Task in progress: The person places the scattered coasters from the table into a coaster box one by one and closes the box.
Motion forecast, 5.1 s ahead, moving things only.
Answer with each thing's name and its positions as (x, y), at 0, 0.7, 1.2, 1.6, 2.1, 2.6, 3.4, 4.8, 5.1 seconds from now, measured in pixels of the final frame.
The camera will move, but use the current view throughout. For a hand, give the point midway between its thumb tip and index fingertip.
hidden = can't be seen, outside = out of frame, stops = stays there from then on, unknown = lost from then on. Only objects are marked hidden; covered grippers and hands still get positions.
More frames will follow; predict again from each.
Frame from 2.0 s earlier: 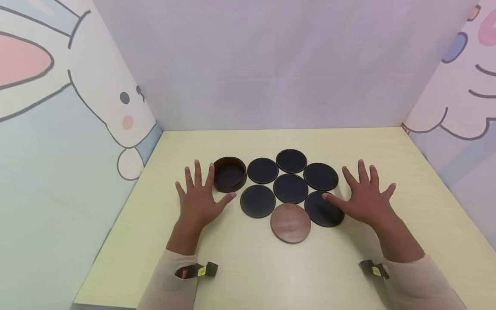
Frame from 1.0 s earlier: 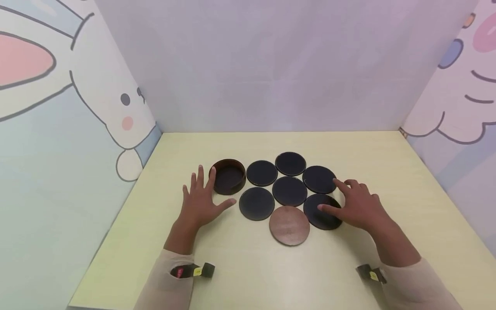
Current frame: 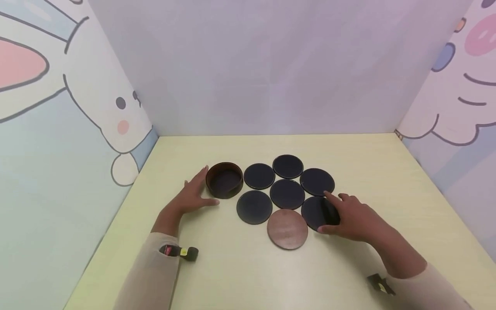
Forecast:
round black coaster: (320, 214) (320, 214) (320, 213) (320, 214) (323, 216) (325, 212) (309, 189) (244, 168) (236, 166)
right hand: (324, 215) (317, 222) (317, 222) (319, 222) (321, 221) (323, 217) (305, 191) (240, 170) (231, 168)

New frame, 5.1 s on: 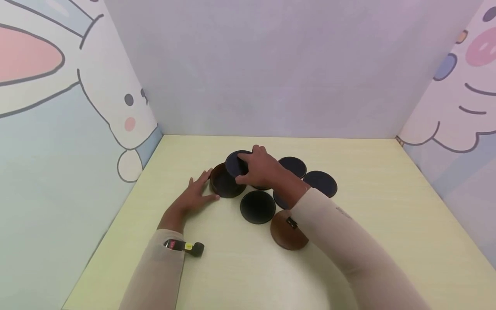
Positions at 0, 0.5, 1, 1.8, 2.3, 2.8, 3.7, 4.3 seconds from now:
round black coaster: (242, 165) (226, 169) (226, 176) (228, 177) (228, 180) stops
right hand: (237, 167) (221, 172) (221, 178) (225, 179) (224, 181) (231, 177) (272, 167) (299, 176)

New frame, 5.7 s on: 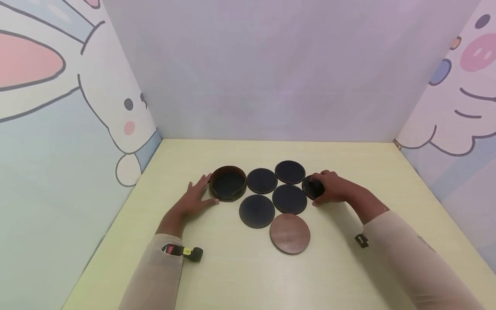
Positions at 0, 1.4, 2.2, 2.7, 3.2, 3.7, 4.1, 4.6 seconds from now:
round black coaster: (319, 188) (319, 188) (322, 183) (312, 178) (301, 174) (290, 171) (278, 168) (258, 168)
right hand: (314, 194) (316, 194) (320, 189) (310, 184) (298, 179) (287, 176) (274, 173) (252, 173)

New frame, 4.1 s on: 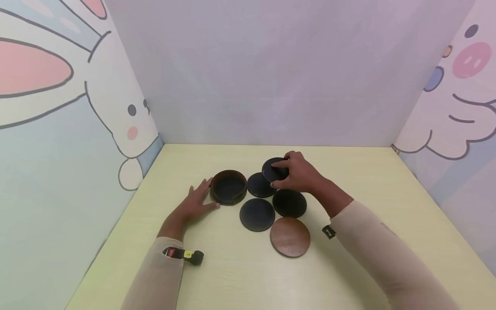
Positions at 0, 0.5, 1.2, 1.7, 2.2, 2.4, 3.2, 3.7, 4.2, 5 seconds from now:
round black coaster: (277, 171) (258, 172) (237, 174) (225, 178) (225, 182) (227, 183) (227, 185) stops
right hand: (273, 176) (253, 176) (230, 180) (219, 181) (219, 184) (220, 185) (221, 187) (225, 183) (243, 170) (273, 170)

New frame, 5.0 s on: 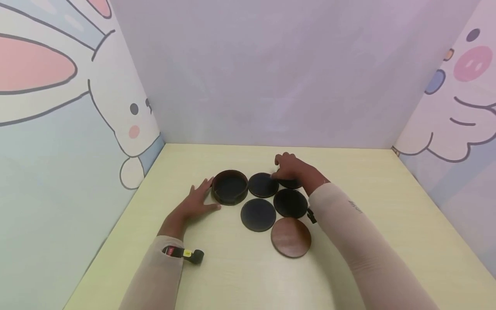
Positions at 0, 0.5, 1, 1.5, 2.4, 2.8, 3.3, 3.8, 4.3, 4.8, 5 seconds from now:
round black coaster: (291, 177) (291, 177) (292, 177) (291, 177) (292, 176) (292, 175) (290, 171) (284, 168) (275, 165) (263, 166) (254, 169)
right hand: (275, 171) (284, 175) (284, 179) (283, 180) (284, 178) (284, 176) (282, 172) (275, 170) (267, 163) (254, 166) (246, 169)

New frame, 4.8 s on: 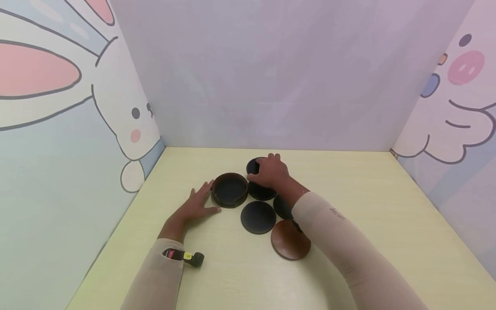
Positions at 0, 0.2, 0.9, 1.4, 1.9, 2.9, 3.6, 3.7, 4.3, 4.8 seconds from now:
round black coaster: (262, 169) (254, 171) (235, 181) (229, 186) stops
right hand: (253, 169) (246, 171) (228, 183) (222, 188) (221, 189) (236, 179) (257, 183) (259, 185) (275, 204) (280, 211)

